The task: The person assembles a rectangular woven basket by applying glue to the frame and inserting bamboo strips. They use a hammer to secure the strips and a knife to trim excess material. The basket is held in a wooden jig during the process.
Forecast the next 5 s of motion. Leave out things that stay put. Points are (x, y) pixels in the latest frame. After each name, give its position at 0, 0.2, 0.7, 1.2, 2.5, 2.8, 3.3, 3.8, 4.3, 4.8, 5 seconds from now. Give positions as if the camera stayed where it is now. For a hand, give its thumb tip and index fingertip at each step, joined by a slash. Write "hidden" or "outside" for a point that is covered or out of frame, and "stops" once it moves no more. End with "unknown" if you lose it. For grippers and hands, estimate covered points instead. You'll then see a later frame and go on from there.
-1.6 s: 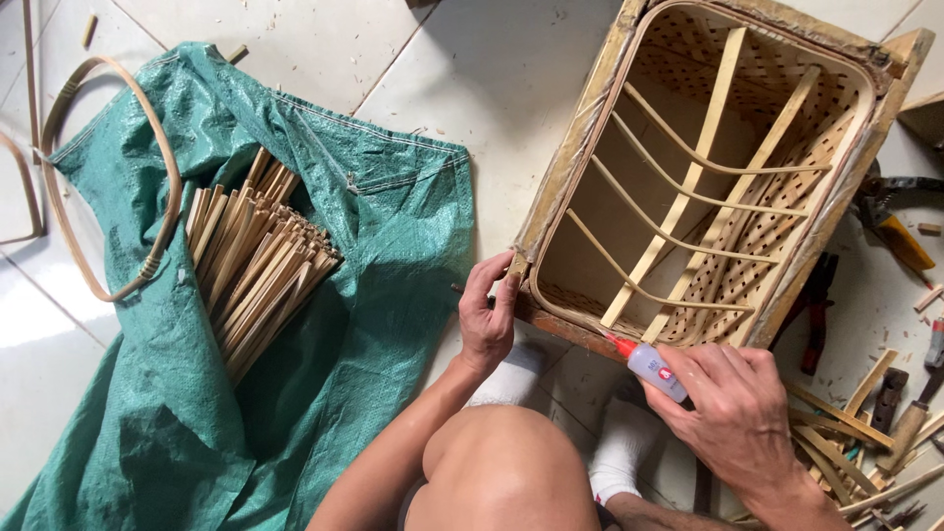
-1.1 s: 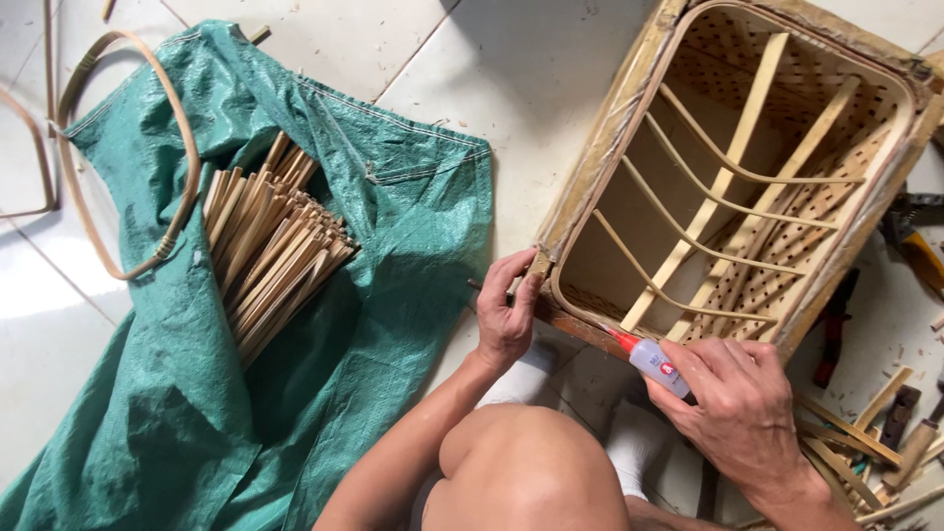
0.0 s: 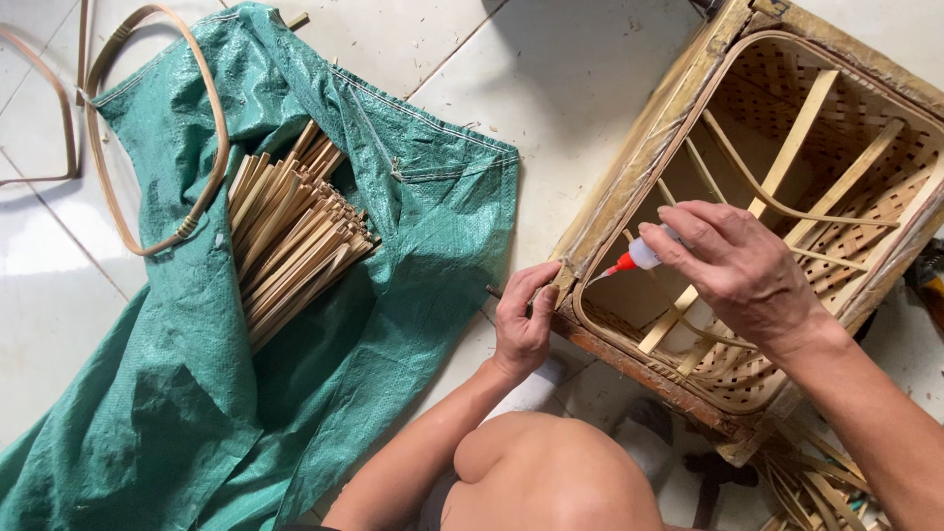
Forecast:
small glue bottle with red nozzle: (646, 252) (642, 247) (707, 186) (686, 180) (754, 72) (766, 58) (789, 13) outside outside outside outside
wooden jig with woven basket: (767, 221) (764, 220) (768, 219) (769, 218) (763, 202) stops
left hand: (552, 288)/(555, 265) (552, 285)/(556, 265) (552, 284)/(556, 263) (554, 281)/(558, 260) (560, 270)/(562, 248) stops
right hand: (677, 247)/(647, 221) (668, 244)/(642, 219) (727, 182)/(712, 162) (716, 169)/(695, 152) (791, 53)/(765, 43) (804, 34)/(778, 26) outside outside outside outside outside

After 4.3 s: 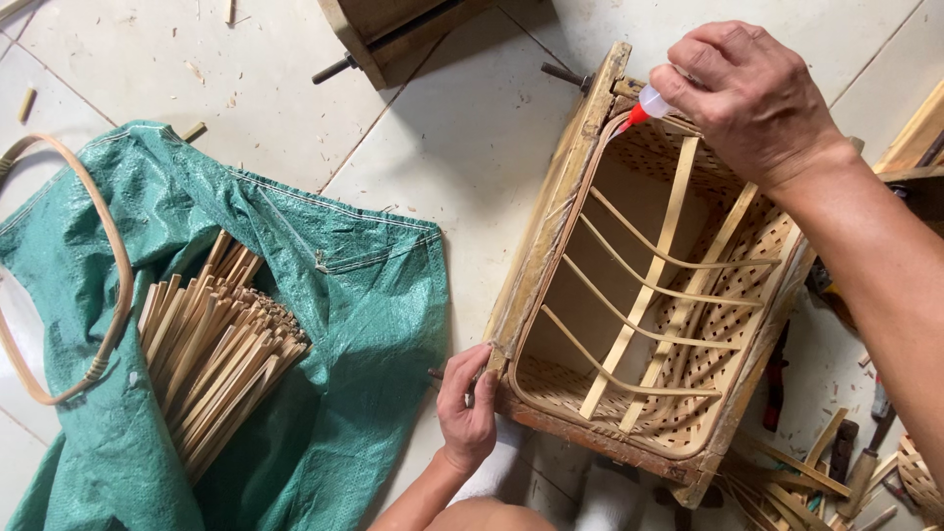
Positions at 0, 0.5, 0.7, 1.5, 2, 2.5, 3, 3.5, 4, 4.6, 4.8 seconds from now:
small glue bottle with red nozzle: (655, 100) (680, 101) (674, 96) (728, 130) (759, 145) (799, 169) (829, 187) (859, 210) (787, 321) (759, 389) (752, 385)
right hand: (684, 82)/(667, 75) (712, 78)/(697, 73) (704, 72)/(694, 69) (739, 147)/(752, 118) (769, 161)/(785, 133) (805, 186)/(827, 159) (840, 198)/(860, 177) (854, 222)/(880, 202) (805, 317)/(766, 321) (773, 390)/(739, 377) (772, 382)/(737, 373)

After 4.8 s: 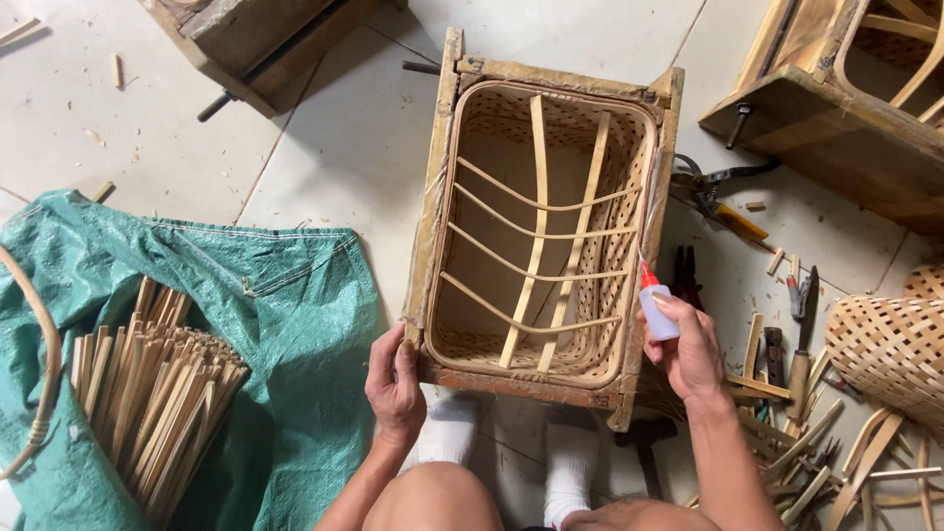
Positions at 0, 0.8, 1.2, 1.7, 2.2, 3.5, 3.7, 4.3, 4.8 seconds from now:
small glue bottle with red nozzle: (656, 308) (649, 378) (639, 437) (633, 444) (635, 424) (569, 413) (566, 413) (510, 410) (504, 364)
wooden jig with woven basket: (541, 235) (546, 229) (545, 226) (551, 222) (558, 223) (568, 220) (565, 220) (565, 211) (561, 208)
left hand: (405, 346)/(403, 327) (403, 350)/(401, 330) (404, 352)/(402, 332) (431, 355)/(407, 319) (438, 355)/(408, 316) (430, 350)/(408, 321) (426, 351)/(406, 322) (403, 349)/(402, 327) (401, 350)/(400, 328)
right hand: (667, 300)/(645, 302) (661, 372)/(639, 371) (649, 430)/(629, 426) (625, 448)/(636, 426) (640, 442)/(649, 399) (589, 426)/(585, 386) (589, 431)/(585, 386) (535, 420)/(529, 379) (537, 378)/(529, 333)

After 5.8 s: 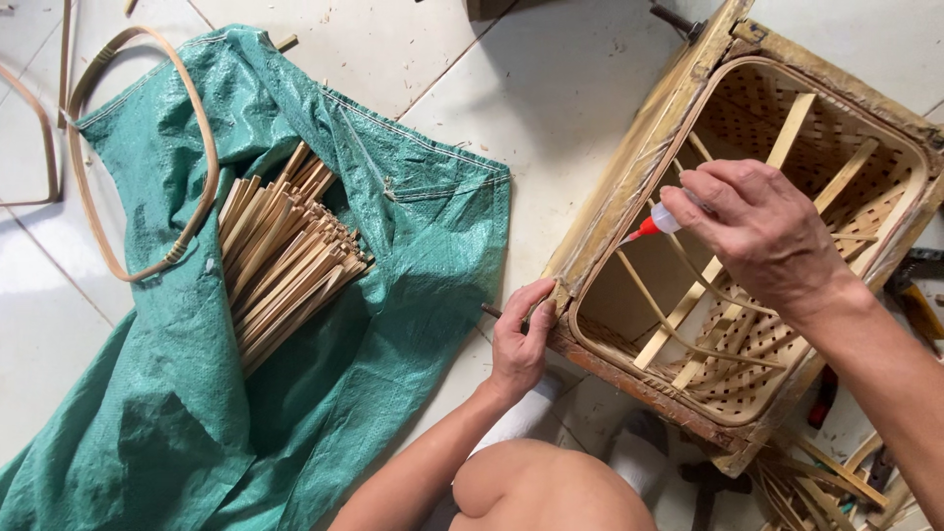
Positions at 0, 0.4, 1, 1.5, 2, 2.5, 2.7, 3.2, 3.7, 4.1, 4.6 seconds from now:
small glue bottle with red nozzle: (665, 218) (780, 163) (916, 351) (878, 336) (926, 339) stops
wooden jig with woven basket: (749, 239) (710, 245) (711, 266) (696, 259) (682, 260) (744, 276) (863, 255) (853, 203) (728, 194) (710, 180) (726, 194)
left hand: (549, 305)/(552, 282) (531, 309)/(532, 282) (618, 59)/(616, 87) (671, 23)/(663, 64) (670, 17)/(663, 60) outside/(715, 37) outside (640, 305)/(622, 243) (573, 305)/(562, 286) (550, 354)/(545, 349) (709, 380)/(727, 335)
right hand: (697, 204)/(673, 190) (797, 173)/(807, 138) (887, 337)/(906, 354) (863, 338)/(869, 347) (870, 298)/(853, 298) outside/(889, 217) outside (814, 405)/(805, 378) (673, 381)/(680, 359) (835, 469)/(839, 461) (832, 443)/(840, 443)

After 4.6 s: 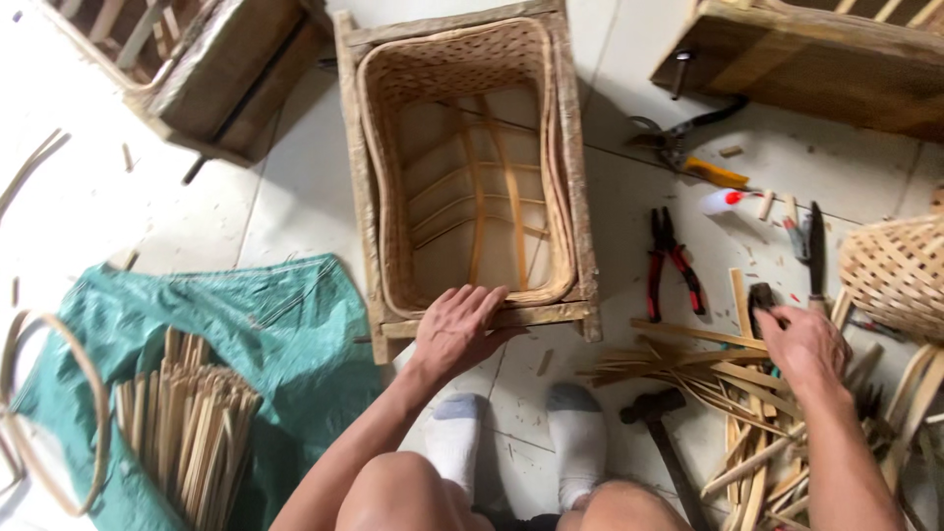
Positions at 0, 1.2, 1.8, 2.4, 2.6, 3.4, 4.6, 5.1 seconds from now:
wooden jig with woven basket: (466, 177) (452, 166) (482, 158) (481, 152) (477, 147) (467, 152) (486, 151) (460, 148)
knife with dark blade and wooden handle: (817, 295) (811, 276) (825, 300) (628, 337) (619, 310) (603, 325) (427, 372) (440, 242)
left hand: (520, 329)/(507, 284) (516, 321)/(499, 275) (543, 310)/(534, 258) (530, 301)/(527, 258) (524, 295)/(531, 258) (473, 313)/(458, 271) (410, 290)/(376, 251) (410, 300)/(359, 253)
right hand: (760, 313)/(774, 309) (815, 284)/(829, 277) (816, 298)/(817, 310) (619, 344)/(616, 289) (621, 317)/(618, 278) (614, 344)/(606, 289) (442, 373)/(439, 323) (458, 249)/(440, 231)

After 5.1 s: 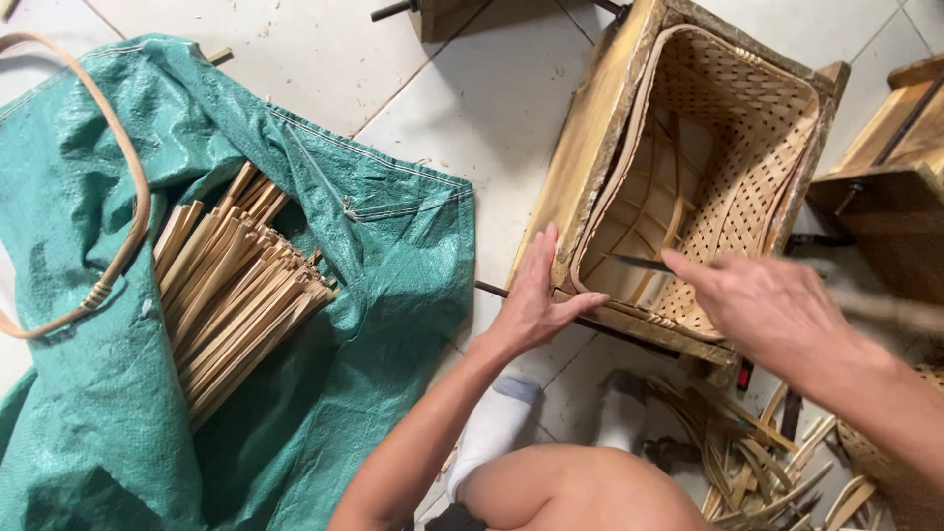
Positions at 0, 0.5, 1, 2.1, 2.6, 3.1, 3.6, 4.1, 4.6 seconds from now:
wooden jig with woven basket: (686, 184) (686, 183) (702, 184) (728, 205) (709, 202) (715, 193) (717, 181) (715, 175) (680, 179)
knife with dark blade and wooden handle: (723, 277) (640, 150) (711, 163) (901, 160) (897, 112) (883, 80) (795, 3) outside outside
left hand: (600, 297)/(546, 220) (595, 271)/(532, 212) (588, 270)/(547, 210) (660, 216)/(625, 136) (638, 182)/(620, 108) (644, 175)/(606, 106) (648, 170)/(599, 104) (644, 166)/(600, 101) (641, 168)/(579, 103)
right hand: (708, 286)/(671, 254) (626, 188)/(662, 191) (697, 161)/(703, 162) (876, 156)/(874, 164) (856, 124)/(858, 117) (838, 92)/(830, 76) (766, 24)/(749, 21) (775, 19)/(777, 12) (723, 32)/(720, 12)

